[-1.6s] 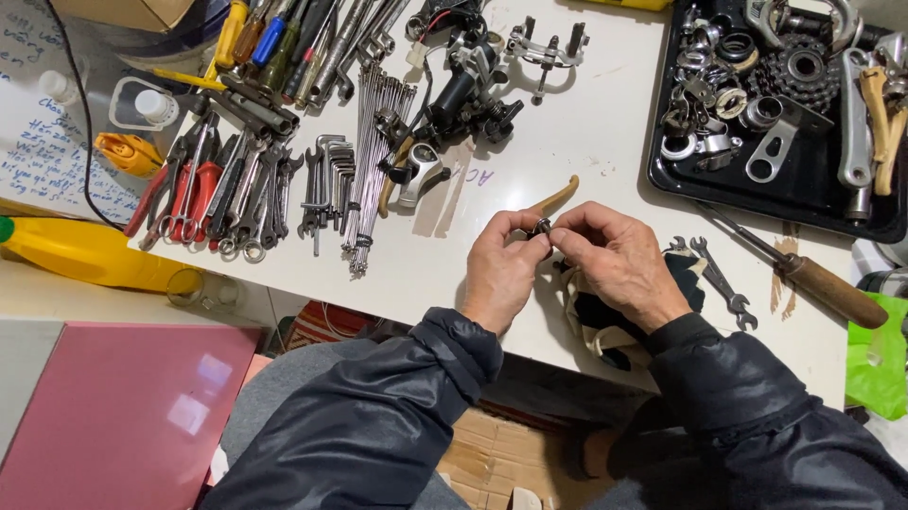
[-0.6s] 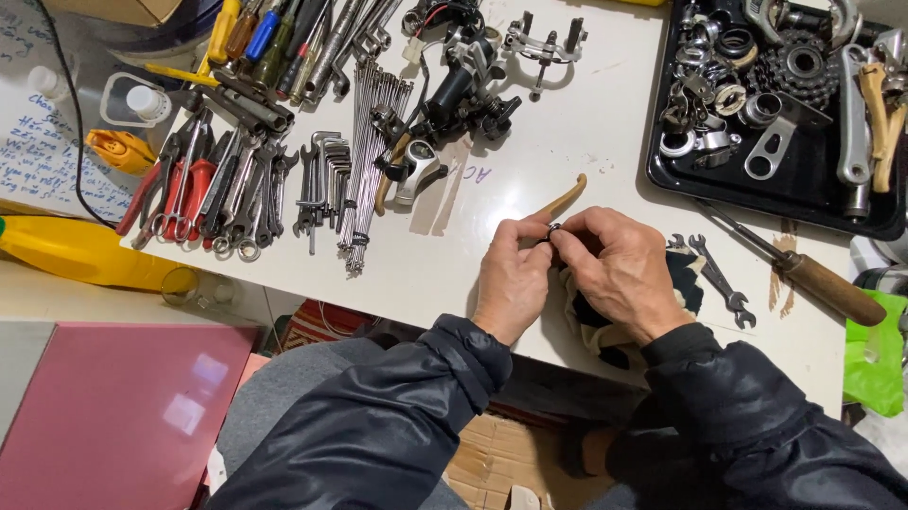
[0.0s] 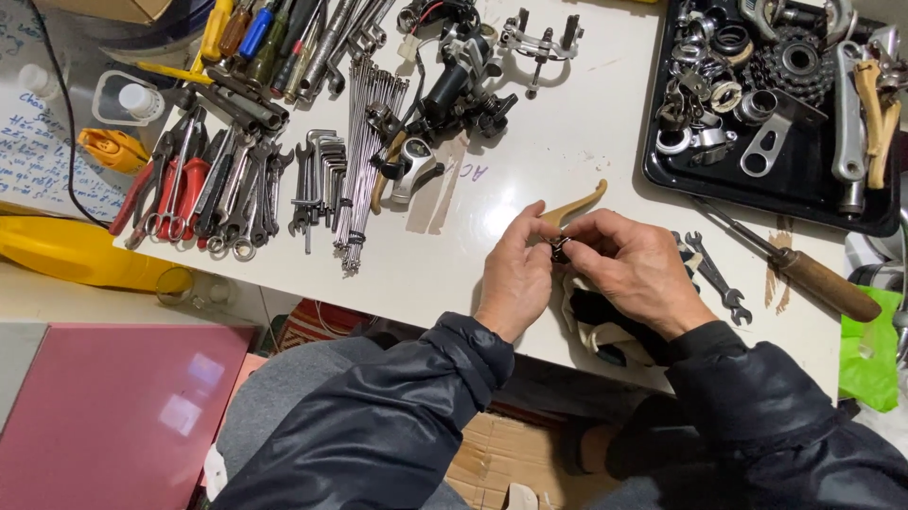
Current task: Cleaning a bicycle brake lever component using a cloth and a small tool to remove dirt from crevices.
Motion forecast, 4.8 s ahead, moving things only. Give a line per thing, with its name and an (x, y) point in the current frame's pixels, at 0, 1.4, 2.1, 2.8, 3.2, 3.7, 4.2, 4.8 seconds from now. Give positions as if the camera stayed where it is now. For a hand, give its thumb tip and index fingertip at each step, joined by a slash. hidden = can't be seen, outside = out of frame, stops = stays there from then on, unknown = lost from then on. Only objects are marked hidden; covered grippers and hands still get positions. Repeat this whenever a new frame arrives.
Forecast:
tan-handled brake lever: (558, 215) (576, 233) (574, 234) (570, 235) stops
small metal lever clamp: (559, 249) (578, 262) (580, 262) (584, 258) stops
left hand: (537, 246)/(552, 230) (564, 250)/(567, 261) (571, 254)/(573, 262) (572, 254)/(575, 268) (576, 254)/(579, 267) (576, 253)/(581, 261) stops
right hand: (568, 249)/(564, 236) (591, 268)/(583, 253) (589, 266)/(582, 253) (592, 265)/(584, 249) (599, 260)/(596, 252) (597, 257)/(595, 253) (591, 265)/(599, 260) (593, 264)/(600, 261)

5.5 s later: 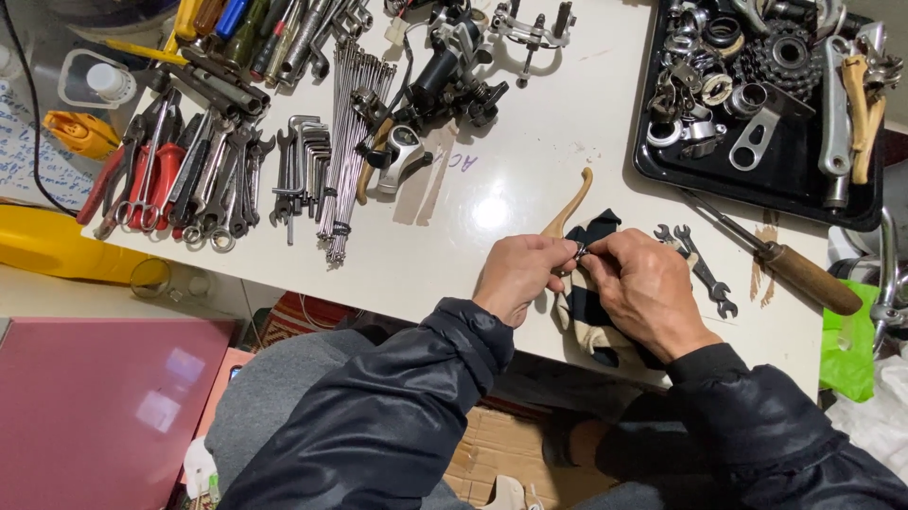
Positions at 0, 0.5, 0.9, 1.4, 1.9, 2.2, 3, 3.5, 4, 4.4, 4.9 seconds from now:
right hand: (587, 256)/(591, 250) (584, 263)/(593, 259) (589, 261)/(591, 257) (583, 260)/(593, 257) (583, 260)/(593, 256) (586, 260)/(594, 255) (590, 260)/(595, 256) (583, 272)/(596, 266) stops

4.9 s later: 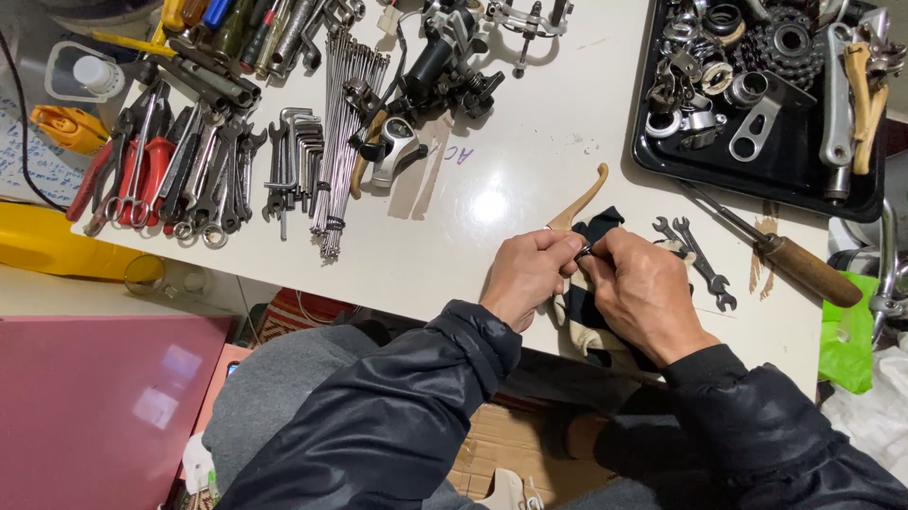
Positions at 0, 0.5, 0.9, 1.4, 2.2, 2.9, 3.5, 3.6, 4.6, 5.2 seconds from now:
tan-handled brake lever: (565, 218) (565, 219) (566, 220) (564, 214) (549, 193) (585, 177) (591, 166) (595, 162) (549, 191) (550, 196)
wooden-handled screwdriver: (772, 248) (772, 248) (772, 248) (772, 248) (772, 248) (772, 248) (783, 247) (778, 250) (742, 289) (712, 299)
small metal lever clamp: (585, 251) (586, 252) (587, 252) (581, 241) (561, 218) (596, 204) (585, 178) (588, 176) (563, 220) (576, 247)
left hand: (576, 241)/(577, 236) (577, 242)/(578, 237) (575, 241)/(578, 237) (576, 233)/(576, 233) (549, 210)/(547, 209) (587, 188)/(584, 189) (574, 149)/(574, 155) (578, 149)/(580, 155) (551, 203)/(554, 207) (566, 209)/(564, 212)
right hand: (590, 258)/(597, 258) (591, 262)/(599, 254) (590, 263)/(598, 257) (589, 250)/(593, 249) (562, 231)/(568, 230) (596, 218)/(601, 213) (783, 247)/(802, 229) (797, 269)/(825, 243) (772, 347)/(783, 303) (725, 345)/(740, 312)

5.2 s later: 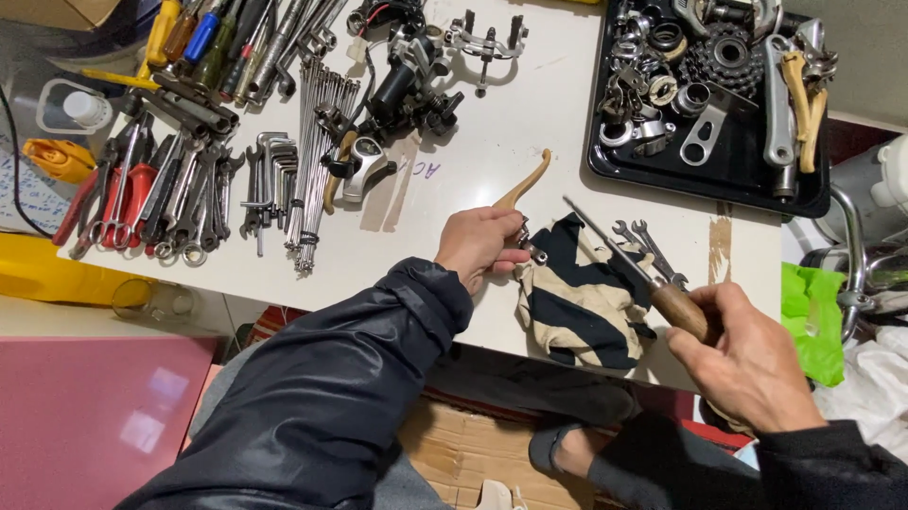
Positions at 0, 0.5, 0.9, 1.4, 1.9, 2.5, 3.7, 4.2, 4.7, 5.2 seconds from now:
tan-handled brake lever: (506, 203) (506, 200) (504, 193) (503, 195) (499, 197) (509, 204) (508, 202) (513, 201) (514, 202) (527, 217)
wooden-handled screwdriver: (661, 293) (620, 267) (618, 260) (608, 256) stops
left hand: (521, 214)/(521, 218) (523, 224)/(518, 219) (509, 208)/(506, 210) (492, 198)/(494, 208) (495, 202)/(497, 212) (511, 216)/(513, 221) (520, 222)/(515, 221) (526, 225)/(520, 222) (527, 222)/(528, 222) (513, 208)/(517, 225)
right hand: (672, 336)/(689, 305) (629, 287)/(635, 262) (556, 263)/(552, 243) (542, 262)/(540, 255) (534, 256)/(533, 252) (518, 235)/(514, 242) (514, 248)/(514, 241) (526, 247)/(521, 243) (532, 248)/(533, 239) (550, 230)/(535, 217)

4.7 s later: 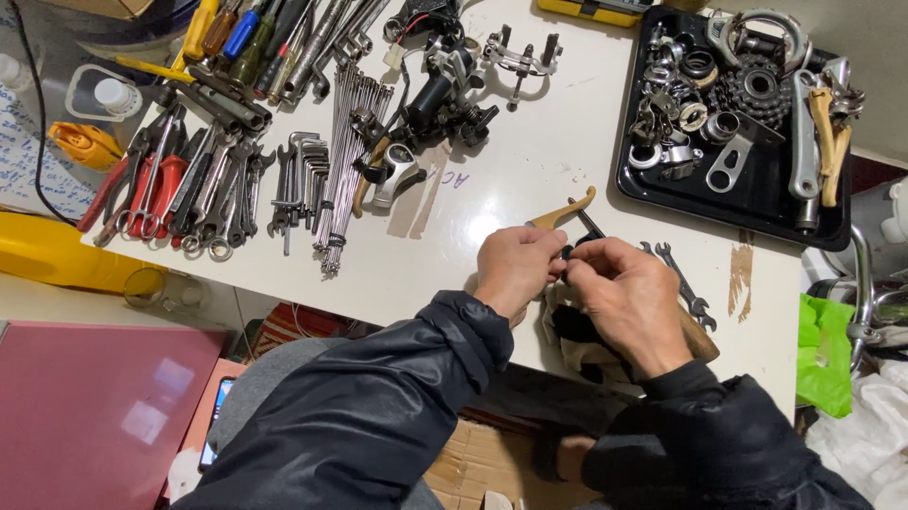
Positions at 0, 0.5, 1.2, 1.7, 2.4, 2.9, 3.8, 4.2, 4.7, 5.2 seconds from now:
tan-handled brake lever: (548, 220) (560, 235) (564, 239) (567, 241) (572, 240) (583, 257) (596, 275) (600, 278) (599, 279) (593, 282)
small metal lever clamp: (565, 255) (567, 257) (560, 270) (562, 277) (570, 270) (589, 287) (602, 309) stops
left hand: (561, 240)/(559, 240) (548, 226)/(548, 242) (550, 239)/(552, 255) (554, 257)/(553, 266) (567, 252)/(563, 259) (583, 271)/(585, 285) (596, 295)/(594, 303) (597, 295)/(596, 303) (595, 297)/(597, 306) (602, 306)/(601, 315)
right hand: (566, 267)/(567, 258) (586, 251)/(571, 236) (571, 263)/(557, 253) (572, 277)/(557, 269) (581, 273)/(567, 263) (599, 283)/(585, 274) (611, 303)/(599, 298) (614, 304)/(605, 299) (609, 311)/(602, 309) (616, 316)/(614, 310)

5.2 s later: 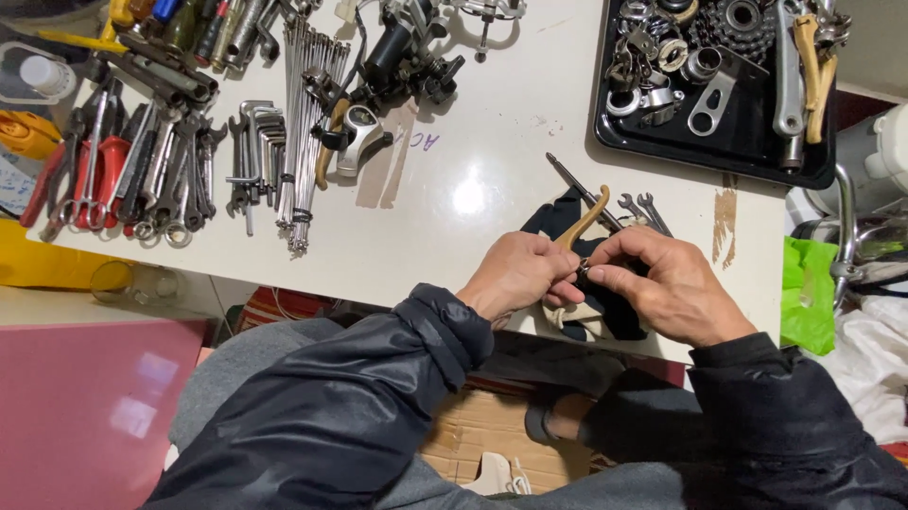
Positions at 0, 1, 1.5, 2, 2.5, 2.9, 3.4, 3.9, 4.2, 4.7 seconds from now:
right hand: (593, 271)/(591, 266) (588, 287)/(600, 283) (590, 285)/(601, 286) (591, 286)/(603, 290) (593, 286)/(602, 291) (599, 286)/(604, 290) (592, 288)/(600, 291) stops

